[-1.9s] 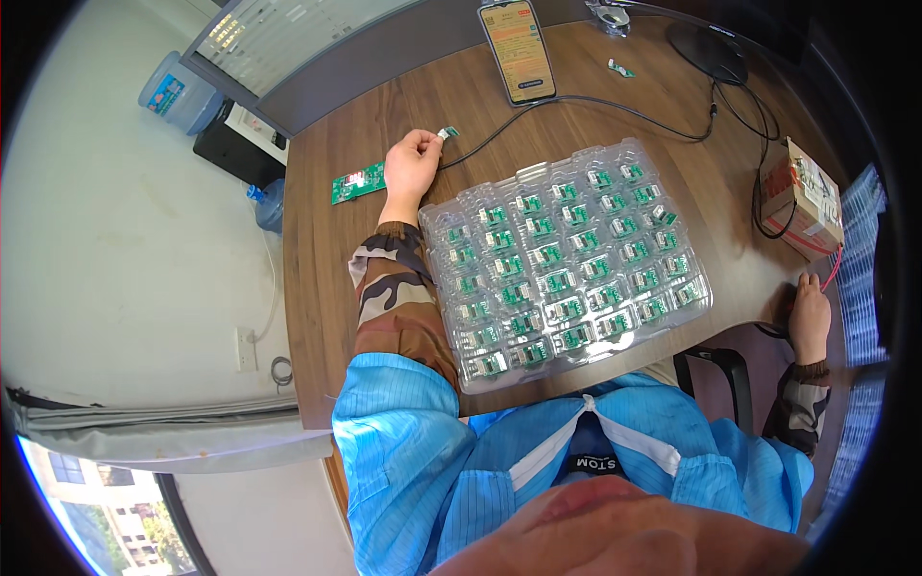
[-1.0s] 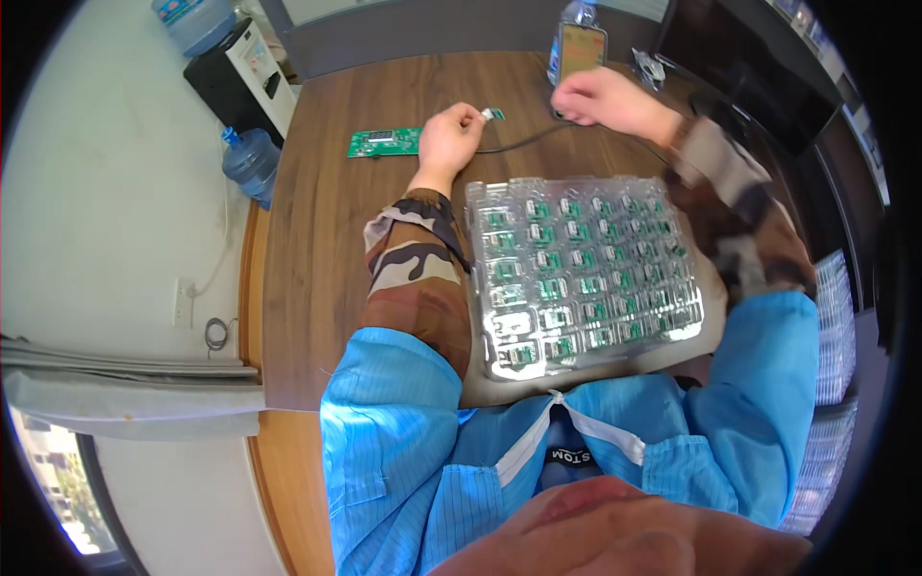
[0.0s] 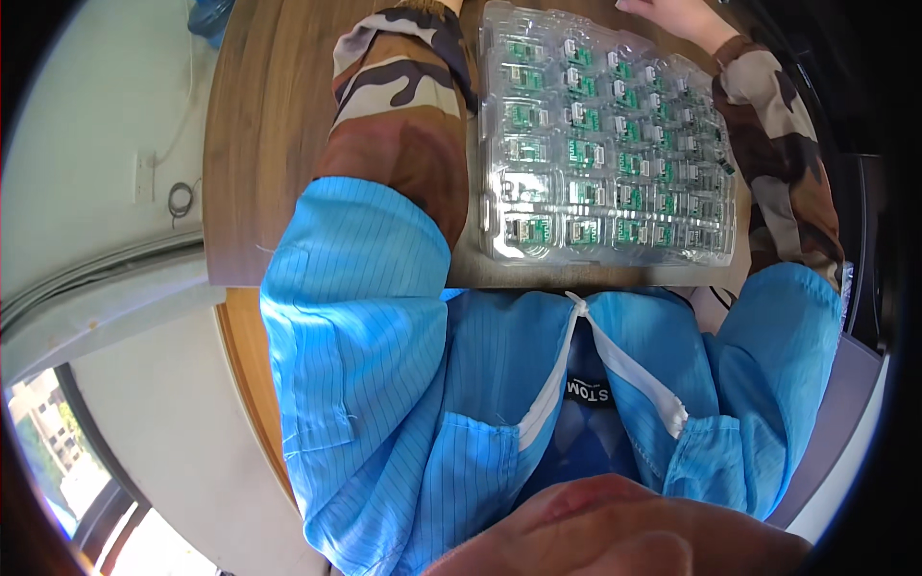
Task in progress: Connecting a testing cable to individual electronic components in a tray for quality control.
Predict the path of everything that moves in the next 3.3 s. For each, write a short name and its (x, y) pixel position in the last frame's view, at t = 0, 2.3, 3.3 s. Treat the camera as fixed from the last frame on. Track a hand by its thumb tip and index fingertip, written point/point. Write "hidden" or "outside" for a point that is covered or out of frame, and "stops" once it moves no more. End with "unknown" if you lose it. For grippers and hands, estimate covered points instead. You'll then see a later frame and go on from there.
small green circuit module: (622, 4) hidden (642, 21)
small green circuit module: (529, 229) outside outside
right hand: (632, 7)/(633, 9) outside (758, 321)/(767, 310)

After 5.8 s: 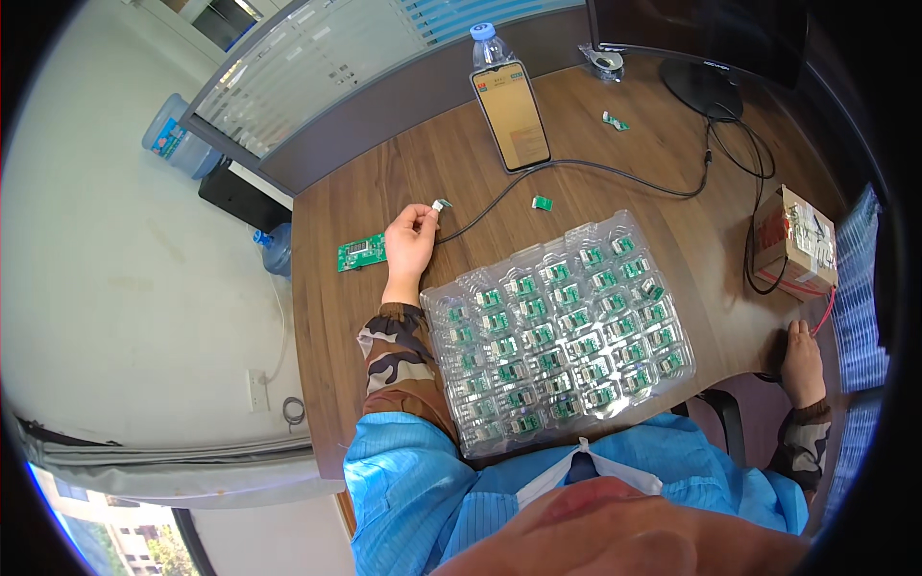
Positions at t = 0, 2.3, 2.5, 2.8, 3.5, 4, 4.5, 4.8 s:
test cable with white connector: hidden (441, 203) (441, 203) (438, 203) (428, 204) (418, 202) (422, 204) (425, 204)
small green circuit module: (542, 203) (542, 203) (542, 203) (534, 199) (706, 232) (850, 287) (863, 217) hidden
small green circuit module: hidden (449, 199) (449, 199) (446, 200) (434, 201) (423, 198) (429, 199) (432, 199)
right hand: (794, 347)/(792, 335) (544, 133)/(535, 112) (545, 170)/(537, 154) (544, 205)/(544, 196) (687, 237)/(681, 230) (845, 291)/(847, 280) (861, 217)/(862, 216) (864, 219)/(867, 211)

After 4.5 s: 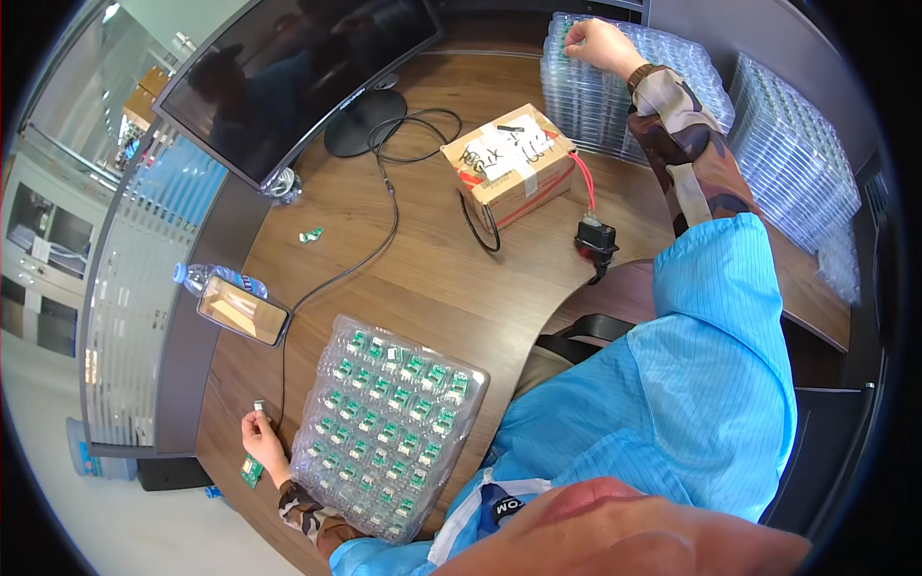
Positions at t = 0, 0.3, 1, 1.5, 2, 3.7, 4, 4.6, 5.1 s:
right hand: (573, 51)/(574, 49) (581, 47)/(578, 37) (388, 285)/(375, 284) (404, 271)/(397, 270) (406, 280)/(399, 281) (407, 285)/(399, 286) stops

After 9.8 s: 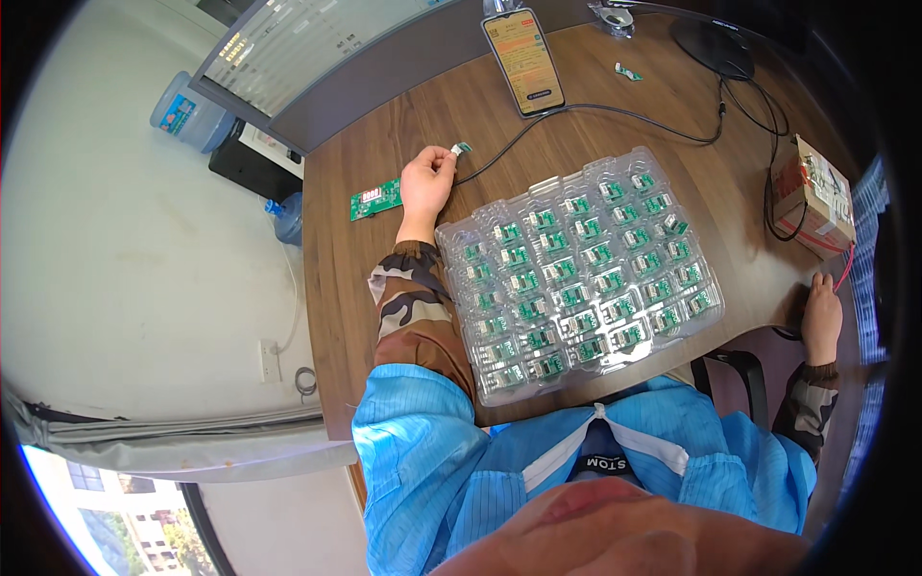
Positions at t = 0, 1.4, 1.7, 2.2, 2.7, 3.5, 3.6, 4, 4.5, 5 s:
small green circuit module: (464, 147) hidden (570, 115) hidden hidden hidden hidden (541, 136) stops
small green circuit module: (498, 351) (498, 351) (498, 351) hidden hidden (468, 169) (457, 151) (466, 136) (455, 111) (461, 103)
right hand: (819, 294)/(819, 283) (495, 114)/(495, 110) (573, 127)/(565, 121) (519, 324)/(519, 325) (518, 222)/(511, 223) (482, 182)/(478, 176) (465, 156)/(464, 154) (469, 131)/(468, 133) (472, 116)/(476, 120) (462, 108)/(471, 96)

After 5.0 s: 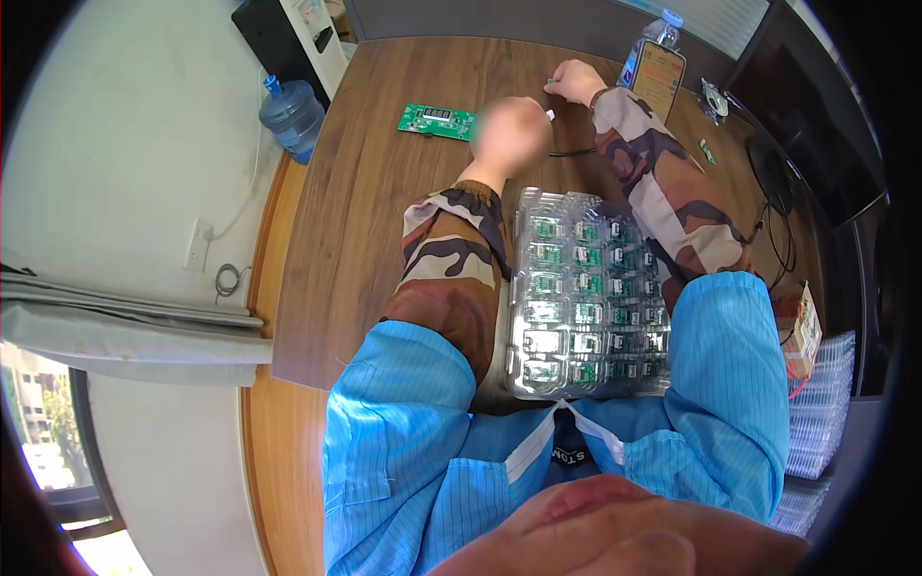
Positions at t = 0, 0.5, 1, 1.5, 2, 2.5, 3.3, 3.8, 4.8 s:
test cable with white connector: (549, 114) (542, 106) (544, 104) (541, 104) (537, 107) (527, 111) stops
small green circuit module: (550, 82) (550, 100) (552, 101) (548, 103) (548, 108) (538, 111) (539, 117) stops
left hand: (540, 121)/(534, 124) (532, 115)/(529, 119) (535, 114)/(532, 120) (531, 113)/(528, 117) (528, 114)/(526, 118) (517, 115)/(514, 116) (522, 122)/(520, 124) stops
right hand: (548, 87)/(560, 82) (558, 103)/(549, 101) (562, 109)/(558, 105) (553, 108)/(550, 98) (751, 292)/(748, 284) (757, 409)/(766, 394) (754, 402)/(754, 397) (756, 405)/(756, 400) (793, 346)/(799, 334)

